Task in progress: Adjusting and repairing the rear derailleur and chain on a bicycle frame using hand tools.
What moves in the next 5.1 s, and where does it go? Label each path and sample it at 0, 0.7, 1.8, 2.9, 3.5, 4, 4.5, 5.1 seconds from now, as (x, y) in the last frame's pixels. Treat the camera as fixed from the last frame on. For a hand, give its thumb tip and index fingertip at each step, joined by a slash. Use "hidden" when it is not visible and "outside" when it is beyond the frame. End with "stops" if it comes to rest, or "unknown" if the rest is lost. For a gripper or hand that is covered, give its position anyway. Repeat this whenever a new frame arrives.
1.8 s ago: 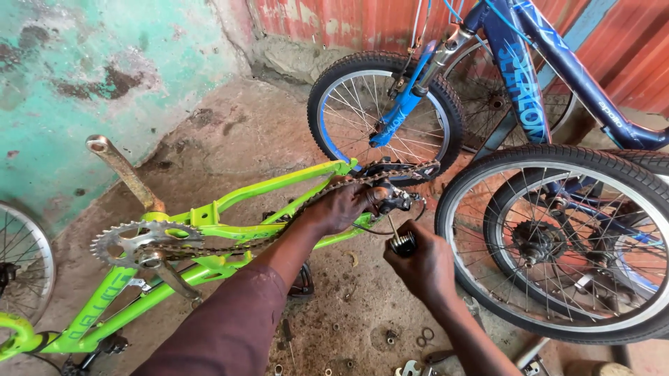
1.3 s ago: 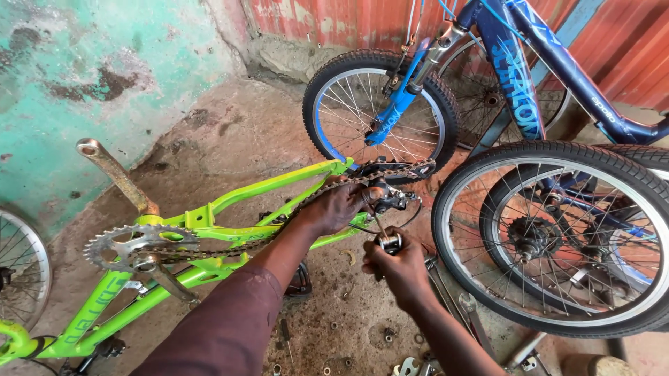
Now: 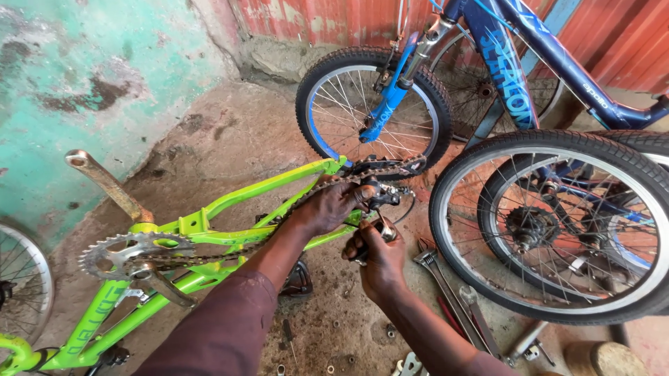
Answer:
folding hex key multi-tool: (378, 234) (393, 236) (386, 209) (395, 237) (380, 274) (372, 287) (368, 277) (403, 210)
left hand: (366, 190)/(362, 210) (364, 191)/(362, 210) (371, 193)/(372, 206) (370, 196)/(368, 212) (370, 198)/(364, 211) (362, 202)/(362, 198) (353, 197)/(351, 180) (368, 209)/(351, 225)
right hand: (363, 224)/(370, 238) (378, 244)/(389, 230) (394, 240)/(404, 238) (386, 255)/(384, 241) (385, 245)/(351, 254) (377, 261)/(365, 266) (380, 257)/(363, 249) (367, 214)/(385, 194)

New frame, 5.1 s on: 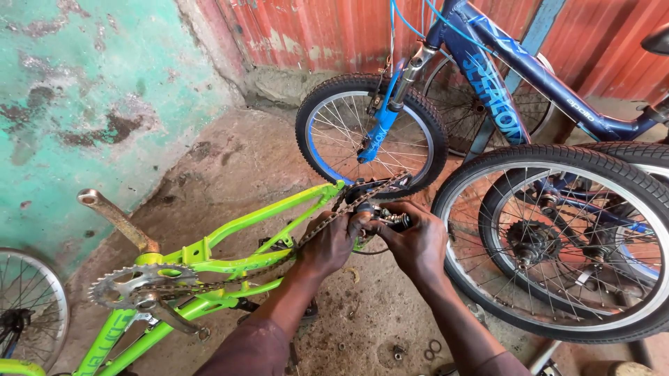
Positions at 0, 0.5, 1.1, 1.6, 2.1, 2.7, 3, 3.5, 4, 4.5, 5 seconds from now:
folding hex key multi-tool: (399, 221) (378, 278) (372, 264) (373, 262) (392, 235) (381, 274) (371, 266) stops
left hand: (367, 222)/(353, 238) (357, 210)/(351, 227) (356, 209)/(351, 213) (357, 210)/(357, 229) (361, 213)/(359, 235) (357, 209)/(352, 228) (359, 209)/(355, 225) (362, 215)/(365, 215) (360, 216)/(346, 236) (350, 208)/(349, 233) (355, 214)/(351, 239)
right hand: (365, 227)/(382, 207) (384, 255)/(377, 250) (385, 233)/(371, 245) (387, 231)/(370, 250) (378, 239)/(399, 254) (381, 250)/(370, 269) (384, 237)/(366, 250) (387, 236)/(372, 245) (386, 234)/(370, 246) (385, 238)/(367, 249) (388, 236)/(373, 245)

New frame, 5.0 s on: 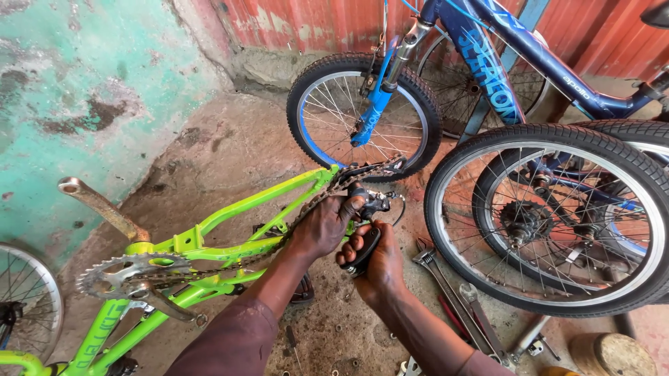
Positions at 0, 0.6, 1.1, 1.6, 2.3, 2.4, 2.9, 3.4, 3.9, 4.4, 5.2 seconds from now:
folding hex key multi-tool: (363, 251) (378, 234) (355, 202) (354, 236) (357, 270) (359, 284) (356, 266) (352, 262) (348, 257) (366, 217) (357, 271)
black rear derailleur: (371, 201) (367, 195) (342, 192) (339, 205) (352, 201) (353, 204) (362, 209) (363, 208) (363, 212) (347, 213) (361, 211)
left hand: (347, 200)/(343, 226) (341, 191)/(344, 216) (338, 191)/(342, 214) (326, 202)/(332, 225) (329, 199)/(334, 224) (330, 202)/(334, 225) (331, 204)/(336, 229) (336, 207)/(340, 229) (341, 211)/(344, 232) stops
right hand: (380, 222)/(365, 231) (358, 238)/(370, 244) (373, 228)/(373, 225) (351, 260)/(365, 250) (343, 248)/(339, 257) (365, 244)/(354, 257) (374, 235)/(360, 243) (374, 234)/(360, 241) (375, 229)/(359, 240) (383, 242)/(385, 239) (373, 237)/(355, 248)

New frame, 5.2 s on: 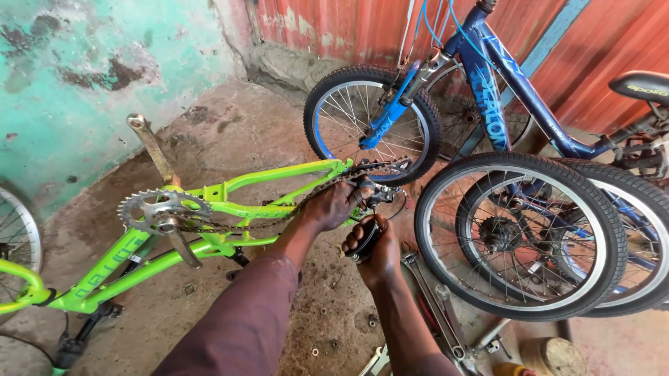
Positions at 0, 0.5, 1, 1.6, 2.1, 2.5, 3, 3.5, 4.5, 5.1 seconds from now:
folding hex key multi-tool: (365, 240) (362, 235) (363, 234) (363, 230) (368, 230) (374, 197) (394, 241) (378, 207) (379, 242) (381, 247)
black rear derailleur: (376, 191) (379, 192) (379, 192) (380, 191) (377, 190) (367, 185) (380, 191) (380, 189) (384, 220) (387, 225)
rusty bicycle chain: (299, 207) (299, 207) (299, 207) (299, 207) (299, 207) (299, 207) (299, 207) (299, 207) (312, 227) (324, 234)
left hand: (362, 190)/(357, 212) (362, 189)/(357, 209) (363, 188)/(357, 209) (364, 189)/(358, 210) (362, 185)/(356, 206) (361, 177)/(358, 203) (359, 187)/(354, 211) (369, 187)/(363, 213) (362, 229)/(371, 207) (366, 242)/(370, 214)
right hand: (382, 214)/(366, 222) (381, 212)/(369, 217) (386, 216)/(376, 218) (381, 211)/(372, 215) (378, 208)/(370, 225) (370, 211)/(386, 218) (386, 216)/(375, 220) (397, 215)/(395, 218) (367, 247)/(378, 233) (366, 244)/(380, 234)

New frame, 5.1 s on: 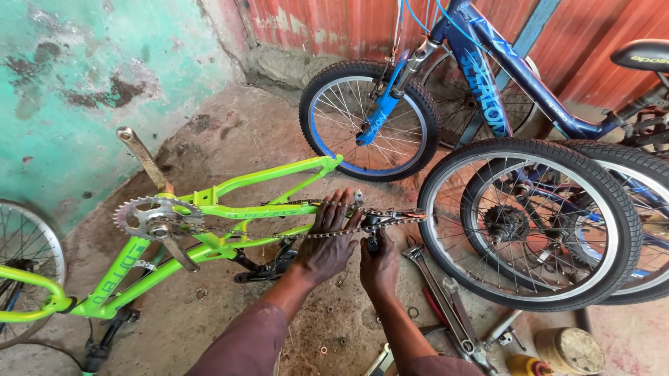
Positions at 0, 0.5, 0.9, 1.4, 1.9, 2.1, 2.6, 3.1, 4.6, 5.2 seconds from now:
folding hex key multi-tool: (373, 242) (365, 243) (350, 234) (325, 261) (384, 202) (375, 209) (378, 282) (353, 301) (319, 253) (316, 260)
black rear derailleur: (376, 220) (368, 221) (352, 212) (335, 241) (316, 274) (316, 274) (339, 257) (303, 273) (307, 288) (307, 291)
rusty bicycle chain: (307, 235) (295, 243) (224, 279) (107, 365) (107, 365) (107, 365) (107, 365) outside outside outside
left hand: (356, 239)/(358, 211) (326, 320)/(320, 304) (323, 358)/(318, 324) (311, 242)/(315, 249) (284, 279)/(284, 279) (291, 315)/(282, 308) (311, 335)/(297, 321) (280, 258)/(285, 283) (312, 272)/(297, 269) (309, 275)/(295, 268)
right hand: (358, 240)/(372, 229) (352, 237)/(355, 242) (336, 235)/(341, 239) (302, 263)/(312, 265) (360, 203)/(364, 206) (351, 210)/(357, 213) (353, 262)/(368, 254) (351, 253)/(345, 264) (308, 262)/(316, 258) (309, 268)/(308, 264)

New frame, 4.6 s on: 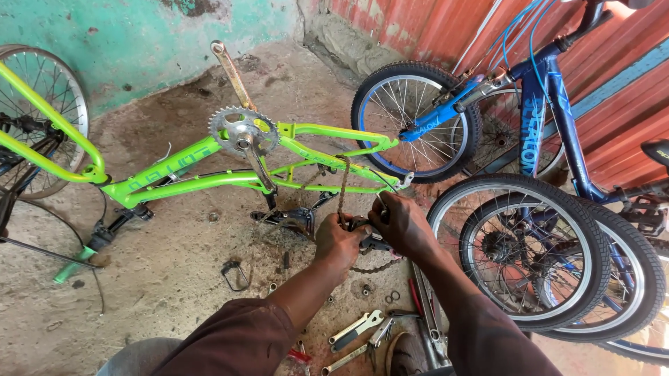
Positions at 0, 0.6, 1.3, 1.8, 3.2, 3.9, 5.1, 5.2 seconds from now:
rusty bicycle chain: (342, 195) (351, 194) (348, 192) (358, 189) (364, 187) (352, 185) stops

